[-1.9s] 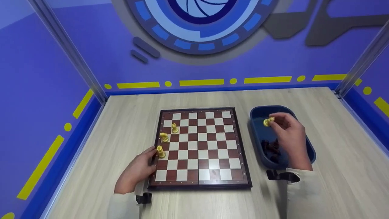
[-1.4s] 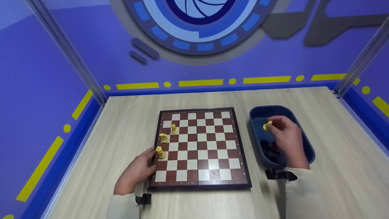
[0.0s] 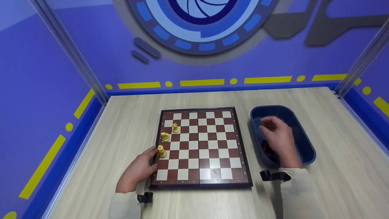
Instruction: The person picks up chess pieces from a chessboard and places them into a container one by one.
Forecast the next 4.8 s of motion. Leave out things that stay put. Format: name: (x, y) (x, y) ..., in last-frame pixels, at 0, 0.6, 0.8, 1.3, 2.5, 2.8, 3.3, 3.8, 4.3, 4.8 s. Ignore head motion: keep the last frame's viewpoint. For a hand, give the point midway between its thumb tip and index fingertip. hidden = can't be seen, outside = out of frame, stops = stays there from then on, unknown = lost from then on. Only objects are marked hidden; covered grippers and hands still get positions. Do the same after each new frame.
right hand: (262, 125) (242, 129) (233, 130) (210, 132) (174, 147) (170, 150) (163, 151) (160, 150) (162, 150) (164, 146)

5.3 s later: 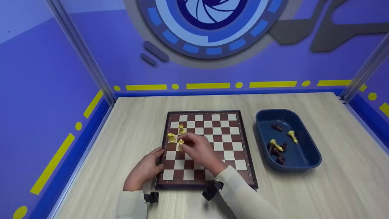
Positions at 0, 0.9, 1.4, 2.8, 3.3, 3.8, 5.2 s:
tall cream chess queen: (181, 145) (205, 139) (216, 135) (247, 127) (259, 123) (267, 124) hidden
right hand: (181, 144) (205, 139) (216, 135) (249, 126) (261, 122) (269, 122) (256, 125)

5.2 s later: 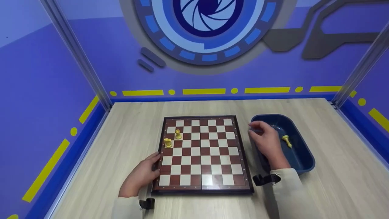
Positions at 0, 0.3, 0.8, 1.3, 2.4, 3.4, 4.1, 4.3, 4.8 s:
right hand: (251, 130) (242, 130) (229, 132) (217, 135) (194, 139) (178, 141) (169, 142) stops

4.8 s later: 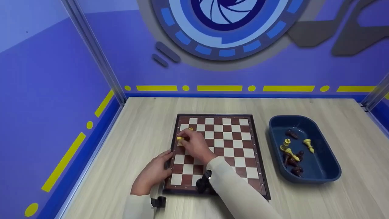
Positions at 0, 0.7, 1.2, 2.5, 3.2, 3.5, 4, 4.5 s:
cream chess knight: (180, 141) (183, 140) (188, 140) (207, 141) (225, 142) (233, 142) (248, 136) (259, 135)
right hand: (181, 140) (184, 140) (189, 140) (207, 140) (227, 142) (235, 142) (251, 136) (263, 133)

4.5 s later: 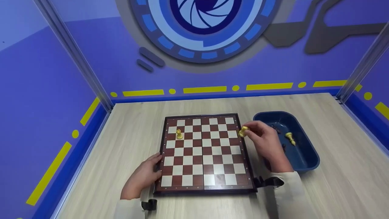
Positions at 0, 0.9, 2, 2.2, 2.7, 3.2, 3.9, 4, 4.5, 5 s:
cream chess knight: (243, 131) (262, 130) (266, 149) stops
right hand: (246, 130) (264, 128) (264, 129) (260, 130) (255, 130) (245, 129) (228, 127) (225, 127) (212, 125) (202, 127)

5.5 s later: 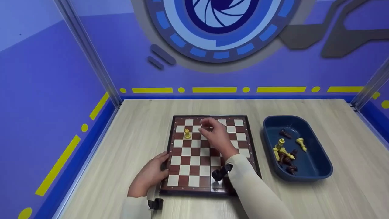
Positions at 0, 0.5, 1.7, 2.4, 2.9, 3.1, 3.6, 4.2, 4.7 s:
short cream chess rook: (187, 133) (187, 133) (187, 133) (194, 132) (203, 133) (207, 133) (215, 135) (230, 133) (238, 132)
right hand: (202, 128) (196, 130) (187, 132) (194, 132) (203, 132) (207, 133) (215, 135) (229, 133) (237, 132)

